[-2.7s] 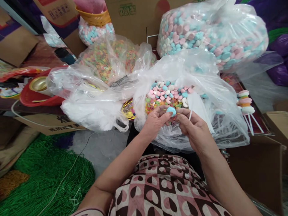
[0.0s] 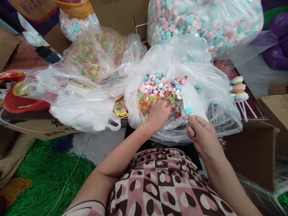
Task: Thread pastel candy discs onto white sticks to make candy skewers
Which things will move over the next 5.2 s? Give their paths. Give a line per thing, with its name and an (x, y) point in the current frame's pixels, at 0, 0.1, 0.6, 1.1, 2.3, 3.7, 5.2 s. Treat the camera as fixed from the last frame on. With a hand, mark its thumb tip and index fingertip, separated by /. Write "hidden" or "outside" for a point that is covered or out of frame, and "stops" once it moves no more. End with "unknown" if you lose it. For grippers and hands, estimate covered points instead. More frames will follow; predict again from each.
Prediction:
white plastic stick: (189, 116) (189, 116) (195, 114) (197, 114) (192, 117) (186, 119) (181, 122)
blue candy disc: (189, 111) (189, 111) (194, 109) (196, 109) (191, 112) (185, 115) (179, 117)
orange gummy ring: hidden hidden hidden hidden hidden (182, 102) (172, 103)
left hand: (170, 111)/(169, 109) (170, 111)/(169, 111) (173, 112)/(171, 113) (176, 107)/(177, 109) (173, 102)/(172, 105) (184, 99)/(178, 101) (173, 101)/(170, 101)
right hand: (188, 115)/(185, 120) (187, 115)/(185, 121) (193, 113)/(188, 118) (196, 113)/(192, 118) (189, 117)/(185, 121) (185, 121)/(180, 124) (179, 123)/(176, 127)

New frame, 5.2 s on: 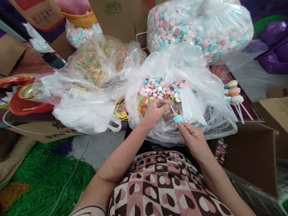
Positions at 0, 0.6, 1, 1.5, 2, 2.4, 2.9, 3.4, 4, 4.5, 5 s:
white plastic stick: (180, 124) (184, 120) (188, 118) (187, 119) (187, 120) (184, 118) (181, 109) (178, 111) (184, 116) (181, 128) (184, 130)
blue candy disc: (178, 119) (183, 116) (188, 114) (187, 115) (186, 115) (183, 114) (180, 103) (177, 105) (183, 110) (178, 124) (180, 125)
orange gummy ring: (171, 105) (182, 111) (187, 110) (186, 110) (185, 111) (182, 109) (179, 98) (177, 100) (181, 105) (175, 120) (177, 121)
pink candy disc: hidden hidden hidden hidden hidden (155, 94) (171, 111) (172, 112) (163, 109) (164, 106) (168, 112)
left hand: (171, 104)/(169, 104) (162, 98)/(163, 97) (155, 91)/(157, 93) (155, 93)/(156, 94) (155, 96)/(153, 96) (157, 94)/(157, 94) (173, 107)/(169, 110) (172, 108)/(168, 109) (167, 109)/(162, 108) (168, 108)/(164, 104) (171, 113)/(169, 110)
right hand: (177, 124)/(175, 129) (181, 119)/(179, 124) (186, 118)/(182, 122) (185, 119)/(183, 125) (185, 120)/(182, 126) (181, 118)/(179, 123) (173, 108)/(173, 113) (172, 112)/(173, 114) (180, 118)/(175, 118) (180, 131)/(173, 132) (182, 132)/(176, 134)

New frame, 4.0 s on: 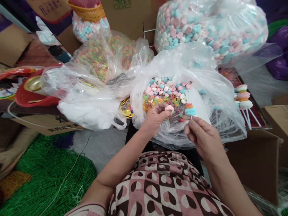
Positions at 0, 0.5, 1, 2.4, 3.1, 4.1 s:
white plastic stick: (191, 118) (186, 130) (190, 132) (200, 124) (184, 129) (186, 123)
blue candy disc: (190, 112) (184, 125) (186, 127) (199, 119) (182, 125) (185, 119)
orange gummy ring: (189, 106) (181, 121) (183, 122) (198, 114) (179, 120) (183, 115)
pink candy disc: (169, 109) (171, 106) (174, 112) (197, 109) (176, 116) (182, 111)
green gummy ring: hidden hidden hidden hidden (171, 106) (178, 104)
left hand: (174, 110)/(168, 108) (176, 108)/(171, 105) (177, 114)/(175, 111) (166, 111)/(167, 113) (175, 107)/(170, 106) (175, 107)/(178, 104)
right hand: (187, 120)/(181, 119) (186, 133)/(178, 133) (188, 134)/(180, 135) (198, 123)/(192, 128) (181, 129)/(176, 134) (186, 123)/(181, 128)

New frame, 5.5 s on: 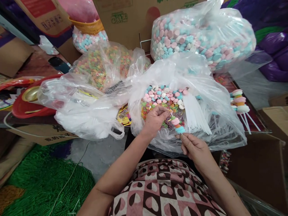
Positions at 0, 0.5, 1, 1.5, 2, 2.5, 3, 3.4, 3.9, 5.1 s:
white plastic stick: (182, 134) (181, 133) (182, 135) (189, 135) (189, 136) (185, 137) (177, 130) (178, 131) (176, 132) (175, 131)
blue candy disc: (180, 130) (179, 129) (180, 130) (188, 130) (188, 132) (184, 132) (175, 126) (176, 126) (174, 128) (172, 126)
orange gummy ring: (178, 125) (177, 125) (178, 127) (186, 125) (186, 127) (182, 128) (172, 122) (173, 123) (172, 124) (169, 122)
pink candy disc: (176, 121) (175, 121) (176, 123) (185, 121) (185, 122) (180, 123) (170, 118) (171, 118) (170, 120) (168, 118)
green gummy ring: (171, 113) (173, 116) (174, 119) (184, 116) (183, 118) (179, 119) (167, 114) (168, 115) (169, 115) (165, 114)
left hand: (173, 111)/(168, 112) (175, 112)/(171, 112) (174, 112)/(176, 116) (160, 101)/(160, 102) (153, 97)/(155, 97) (156, 100)/(157, 97) (166, 104)/(164, 104) (164, 107)/(165, 104) (165, 111)/(168, 108) (169, 106)/(169, 111)
right hand: (180, 134)/(176, 139) (179, 134)/(176, 137) (181, 131)/(179, 139) (189, 132)/(184, 138) (188, 133)/(183, 139) (184, 135)/(181, 142) (177, 130)/(176, 140) (177, 132)/(175, 140) (175, 133)/(169, 135) (175, 130)/(170, 140)

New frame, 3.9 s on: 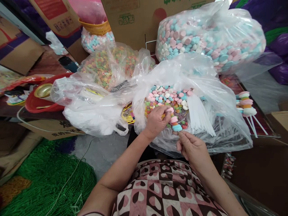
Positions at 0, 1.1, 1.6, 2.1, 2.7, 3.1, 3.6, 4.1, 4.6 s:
white plastic stick: (179, 132) (175, 130) outside (264, 113) (245, 111) stops
blue candy disc: (177, 128) (175, 125) outside (240, 100) stops
orange gummy ring: (175, 124) (172, 121) outside hidden hidden hidden hidden hidden hidden
pink candy disc: (173, 119) (171, 117) outside (237, 94) stops
green gummy ring: (172, 115) (169, 113) outside hidden hidden hidden hidden hidden hidden
pink candy disc: (170, 110) (167, 108) outside (235, 90) stops
white plastic stick: hidden hidden hidden hidden hidden (194, 109) (185, 138) (200, 145) (212, 153)
white candy disc: hidden hidden hidden hidden hidden hidden (185, 103) (185, 103) (182, 109)
left hand: (169, 111)/(171, 108) (173, 106)/(172, 111) (175, 109)/(175, 105) (169, 112)/(170, 110) (165, 113)/(167, 112) (167, 113)/(168, 110) (181, 117)/(181, 115) (181, 111)/(184, 110) (181, 104)/(182, 105)
right hand: (178, 132)/(172, 135) (178, 130)/(172, 139) (278, 115)/(255, 124) unknown

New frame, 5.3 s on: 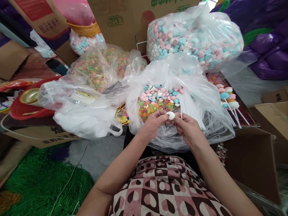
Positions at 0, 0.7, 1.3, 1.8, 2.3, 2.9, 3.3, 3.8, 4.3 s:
white plastic stick: (182, 118) (184, 119) (180, 116) (175, 131) (180, 141) (179, 129) (186, 126) (178, 133) (177, 133)
white candy disc: (171, 115) (173, 118) (167, 117) (166, 114) (168, 117) (177, 123) (185, 121) (175, 129) (174, 129)
left hand: (171, 115)/(167, 115) (174, 119)/(169, 119) (170, 116)/(169, 115) (169, 113)/(165, 112) (168, 117)/(167, 115) (170, 125)/(174, 119) (165, 120)/(163, 121) (166, 113)/(165, 112) (168, 114)/(166, 112)
right hand: (173, 115)/(174, 119) (175, 115)/(176, 121) (174, 118)/(172, 115) (171, 130)/(164, 131) (171, 129)/(164, 130) (177, 125)/(178, 134) (184, 124)/(180, 129) (176, 132)/(173, 138) (174, 132)/(172, 139)

